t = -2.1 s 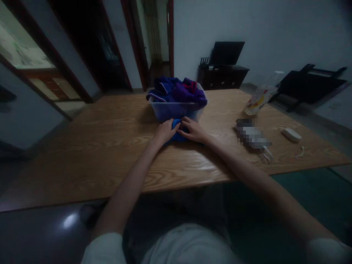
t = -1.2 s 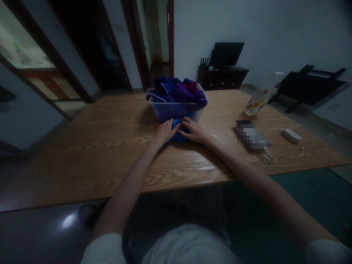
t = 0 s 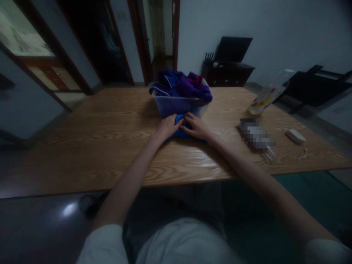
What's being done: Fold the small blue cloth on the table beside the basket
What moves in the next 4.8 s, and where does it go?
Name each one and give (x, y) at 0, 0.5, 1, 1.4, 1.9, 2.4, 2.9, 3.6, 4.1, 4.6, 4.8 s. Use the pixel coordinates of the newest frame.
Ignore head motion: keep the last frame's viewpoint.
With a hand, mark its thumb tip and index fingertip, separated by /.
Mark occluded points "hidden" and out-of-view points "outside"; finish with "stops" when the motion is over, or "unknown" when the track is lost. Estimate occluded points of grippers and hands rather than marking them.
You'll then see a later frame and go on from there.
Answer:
left hand: (183, 120)/(179, 120) (183, 120)/(179, 119) (182, 118)/(178, 119) (185, 135)/(184, 120) (178, 119)/(177, 114) (187, 127)/(181, 110) (182, 130)/(181, 116) (181, 126)/(178, 116) (182, 129)/(181, 118) stops
right hand: (181, 128)/(182, 126) (180, 129)/(182, 126) (182, 126)/(183, 124) (186, 117)/(186, 116) (181, 131)/(180, 116) (188, 117)/(187, 113) (186, 123)/(185, 111) (184, 128)/(184, 116) (186, 125)/(186, 116) (183, 129)/(181, 114) (183, 128)/(180, 115)

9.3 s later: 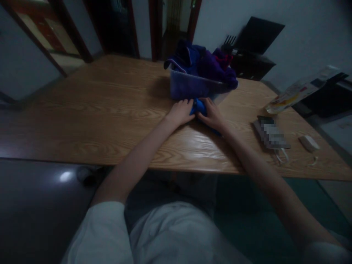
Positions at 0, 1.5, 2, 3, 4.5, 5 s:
small blue cloth: (197, 108) (188, 112) (193, 113) (190, 116) stops
left hand: (193, 115)/(192, 104) (194, 99)/(191, 105) (199, 107)/(195, 102) (196, 102)/(193, 105) stops

